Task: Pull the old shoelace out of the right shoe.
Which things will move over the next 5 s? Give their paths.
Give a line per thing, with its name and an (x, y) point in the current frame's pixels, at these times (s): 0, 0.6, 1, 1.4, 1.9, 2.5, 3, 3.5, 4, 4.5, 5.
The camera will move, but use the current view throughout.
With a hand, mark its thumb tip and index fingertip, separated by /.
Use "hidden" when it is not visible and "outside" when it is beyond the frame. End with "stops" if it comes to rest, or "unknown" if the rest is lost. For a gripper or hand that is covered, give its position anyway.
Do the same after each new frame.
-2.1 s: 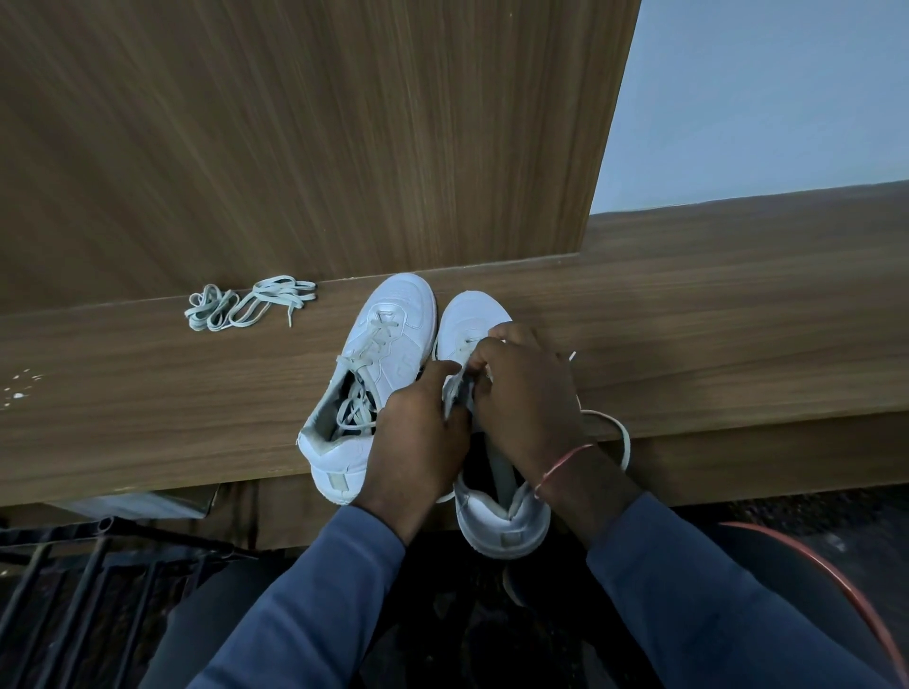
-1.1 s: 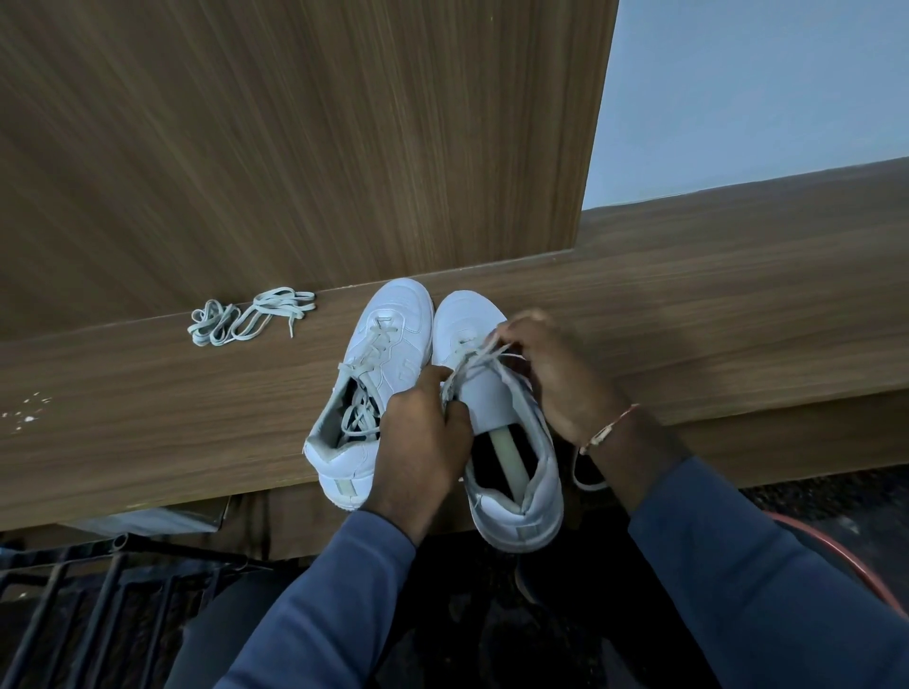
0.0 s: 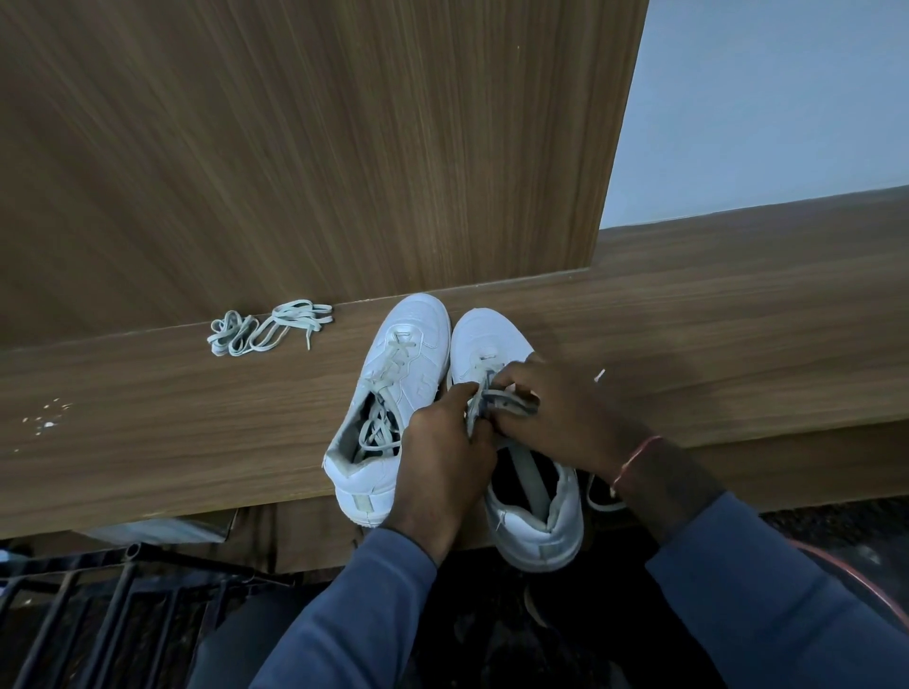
white shoelace: (491, 392) (498, 384) (488, 382) (503, 379) (568, 395) (511, 386) (508, 380) (508, 378) (489, 378) stops
left hand: (475, 409)/(488, 381) (478, 412)/(479, 373) (481, 410)/(487, 386) (477, 414)/(485, 383) (475, 412)/(483, 382) (462, 419)/(485, 376) (480, 385)/(497, 367) (485, 382)/(494, 380) (464, 408)/(494, 382) (468, 402)/(496, 382) (471, 402)/(497, 382)
right hand: (490, 410)/(489, 399) (526, 342)/(536, 360) (494, 385)/(489, 392) (505, 375)/(514, 377) (604, 312)/(600, 319) (520, 416)/(520, 372) (534, 419)/(523, 426) (533, 358)/(527, 363) (493, 377)/(505, 381) (505, 355)/(503, 360) (493, 365)/(504, 372)

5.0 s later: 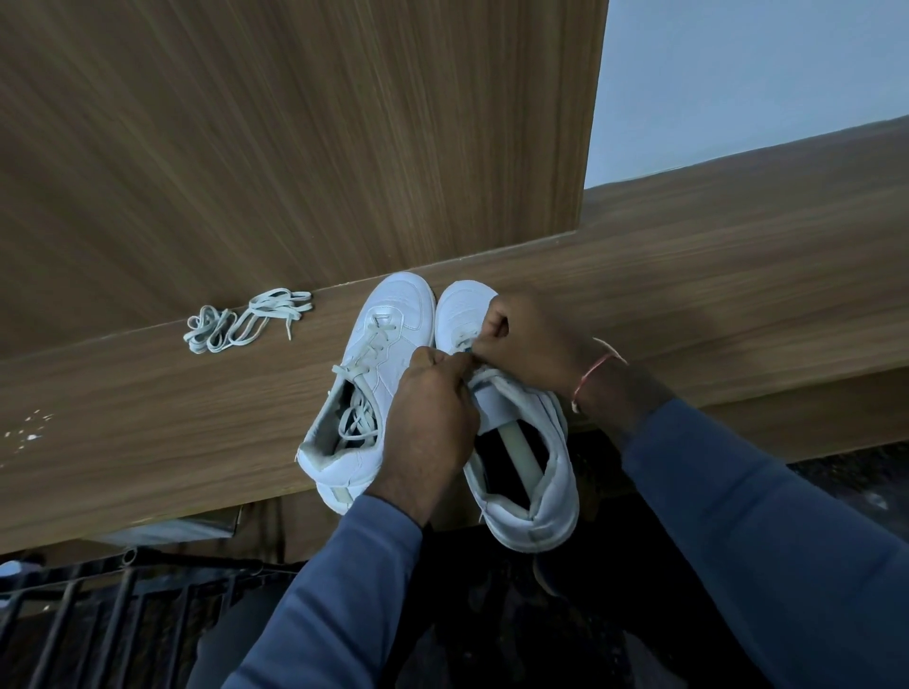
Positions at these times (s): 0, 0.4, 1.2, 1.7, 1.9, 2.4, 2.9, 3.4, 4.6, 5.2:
white shoelace: (474, 352) (483, 349) (482, 342) (489, 334) (499, 326) (487, 336) (501, 322) (546, 326) (485, 334) (484, 341)
left hand: (455, 381)/(482, 358) (465, 374)/(483, 360) (456, 383)/(486, 350) (452, 389)/(487, 349) (452, 386)/(485, 348) (450, 390)/(485, 352) (450, 389)/(484, 350) (455, 386)/(483, 354) (479, 397)/(479, 351) (472, 394)/(480, 371)
right hand: (476, 341)/(489, 347) (492, 345)/(499, 351) (484, 338)/(503, 348) (498, 309)/(513, 332) (505, 291)/(519, 319) (481, 339)/(495, 347) (499, 310)/(514, 327) (600, 250)/(607, 275) (512, 324)/(488, 311) (496, 344)/(474, 335)

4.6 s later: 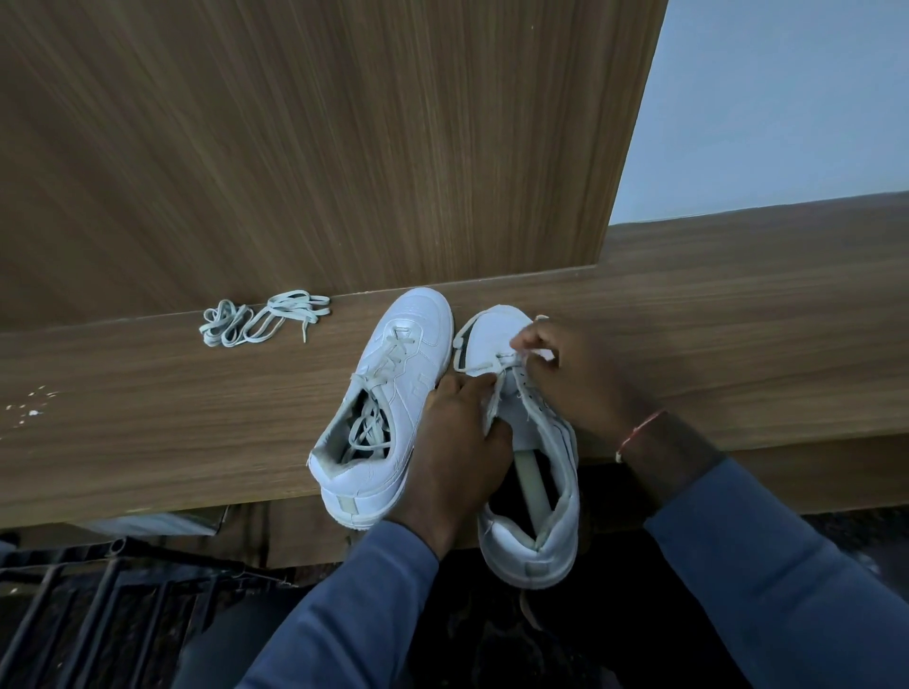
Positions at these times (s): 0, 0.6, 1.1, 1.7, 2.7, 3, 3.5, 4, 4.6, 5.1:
white shoelace: (504, 358) (503, 365) (505, 354) (487, 355) (516, 358) (566, 335) (563, 337) (561, 342) (571, 337) (583, 340)
left hand: (496, 420)/(497, 375) (489, 417)/(496, 394) (511, 432)/(491, 352) (488, 424)/(496, 361) (488, 425)/(495, 365) (485, 428)/(493, 368) (479, 430)/(488, 365) (477, 430)/(486, 365) (479, 427)/(498, 363) (489, 406)/(473, 356)
right hand: (532, 351)/(509, 336) (515, 369)/(493, 358) (524, 359)/(496, 331) (518, 369)/(493, 363) (532, 365)/(505, 347) (613, 308)/(593, 308) (593, 300)/(576, 302) (608, 297)/(580, 290) (588, 297)/(579, 293) (641, 270)/(616, 314)

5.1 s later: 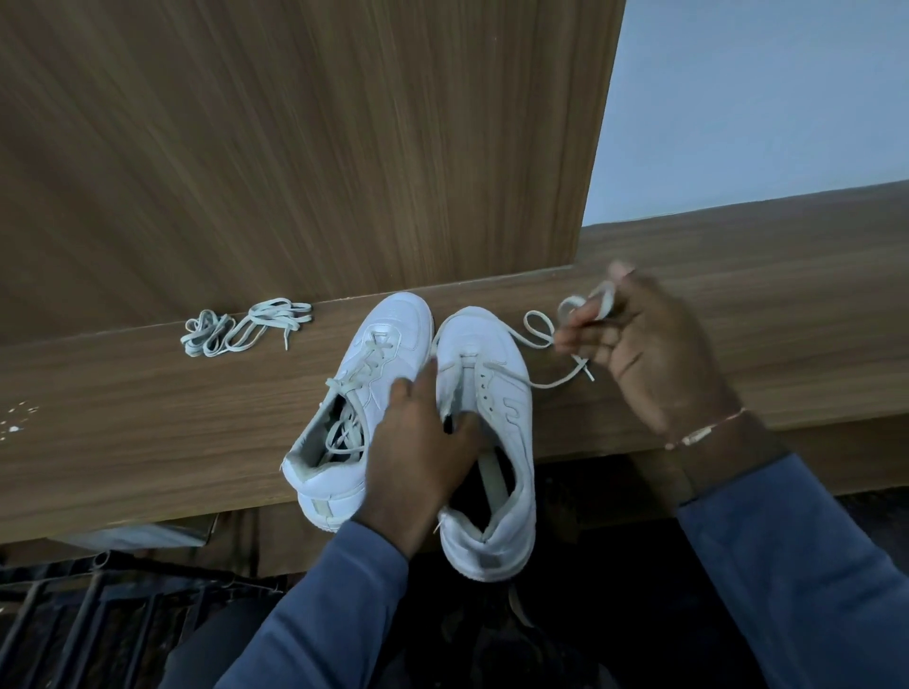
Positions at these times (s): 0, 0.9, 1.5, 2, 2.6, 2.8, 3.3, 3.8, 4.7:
white shoelace: (551, 338) (533, 346) (526, 364) (561, 337) (531, 340) (522, 406) (519, 413) (519, 413) (529, 347)
left hand: (465, 405)/(449, 357) (504, 397)/(506, 420) (528, 384)/(519, 389) (558, 403)/(556, 426) (518, 384)/(517, 390) (496, 389)/(499, 391) (489, 388)/(497, 395) (497, 392)/(494, 409) (476, 414)/(487, 384)
right hand: (604, 270)/(581, 313) (493, 411)/(481, 399) (537, 329)/(523, 349) (562, 280)/(532, 300) (529, 346)/(529, 373) (499, 374)/(523, 439) (494, 376)/(519, 445) (494, 367)/(534, 449) (493, 342)/(512, 381)

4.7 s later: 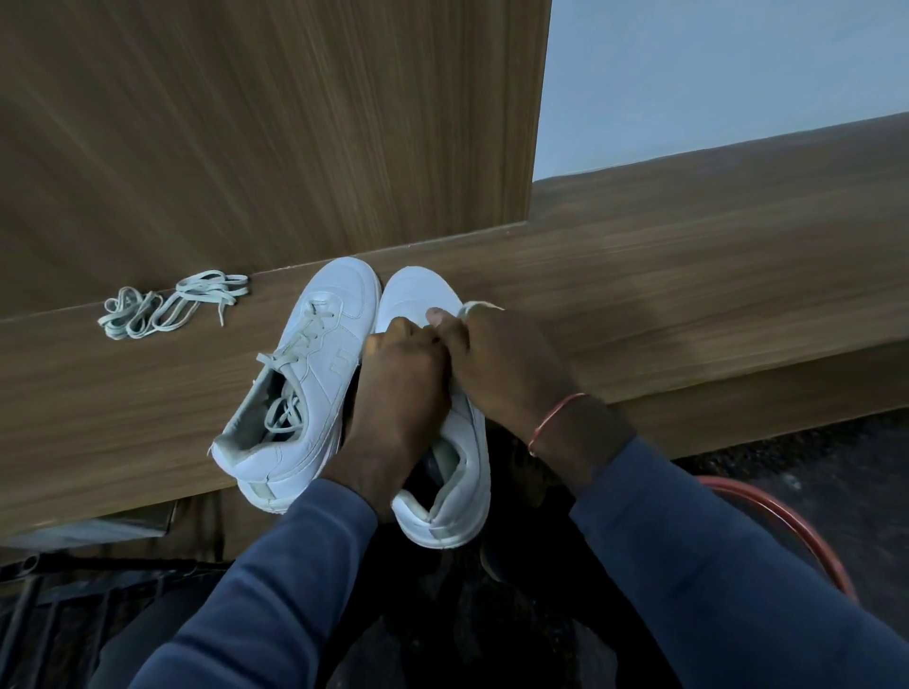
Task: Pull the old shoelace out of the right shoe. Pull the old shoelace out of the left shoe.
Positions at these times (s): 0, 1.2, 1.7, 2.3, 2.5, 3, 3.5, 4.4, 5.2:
white sneaker: (446, 412) (446, 412) (446, 412) (446, 412) (446, 412) (432, 416) (455, 321) (345, 339) (345, 339)
white sneaker: (297, 385) (297, 385) (297, 385) (297, 385) (297, 385) (297, 385) (297, 385) (376, 391) (373, 404)
white shoelace: (476, 308) (500, 317) (621, 347) (633, 289) (698, 269) stops
white shoelace: (286, 364) (286, 364) (286, 364) (286, 364) (286, 364) (286, 364) (286, 364) (360, 347) (340, 389)
left hand: (424, 383)/(433, 351) (492, 331)/(521, 360) (624, 330)/(615, 351) (608, 337)/(613, 342) (589, 318)/(586, 324) (404, 409)/(403, 406) (356, 309)/(365, 286) (373, 378)/(372, 345) (254, 375)/(240, 351)
right hand: (433, 305)/(457, 345) (485, 253)/(519, 346) (666, 246)/(655, 293) (625, 296)/(625, 319) (644, 284)/(628, 297) (410, 399)/(423, 322) (469, 264)/(474, 246) (399, 391)/(379, 328) (393, 374)/(370, 363)

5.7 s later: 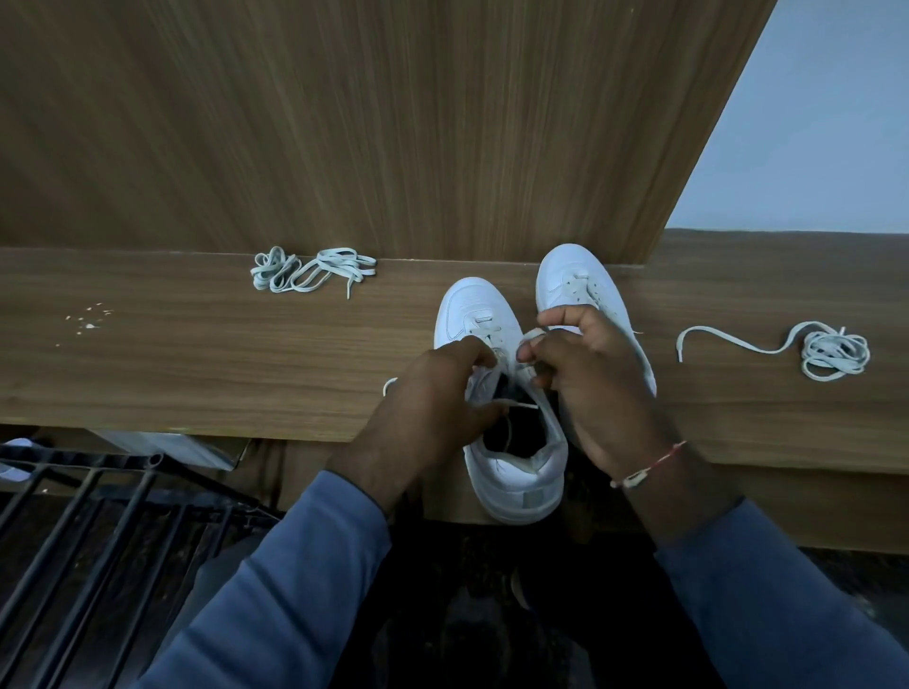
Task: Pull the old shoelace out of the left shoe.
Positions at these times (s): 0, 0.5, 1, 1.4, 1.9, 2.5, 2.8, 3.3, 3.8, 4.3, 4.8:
white shoelace: (504, 367) (500, 360) (500, 360) (500, 360) (503, 359) (488, 357) (485, 357) (482, 371) (481, 363) (474, 362) (483, 361)
left hand: (511, 409)/(496, 362) (449, 348)/(429, 309) (491, 404)/(479, 346) (476, 407)/(461, 403) (478, 390)/(456, 397) (489, 373)/(468, 382) (451, 361)/(437, 391) (473, 397)/(455, 351) (469, 397)/(469, 363) (465, 389)/(473, 365) (470, 394)/(475, 370)
right hand: (532, 341)/(532, 322) (552, 339)/(558, 284) (589, 342)/(572, 336) (527, 420)/(518, 389) (525, 366)/(525, 337) (504, 375)/(514, 369) (532, 365)/(541, 378) (492, 391)/(500, 401) (499, 362)/(495, 375) (483, 394)/(482, 372) (487, 384)/(486, 374)

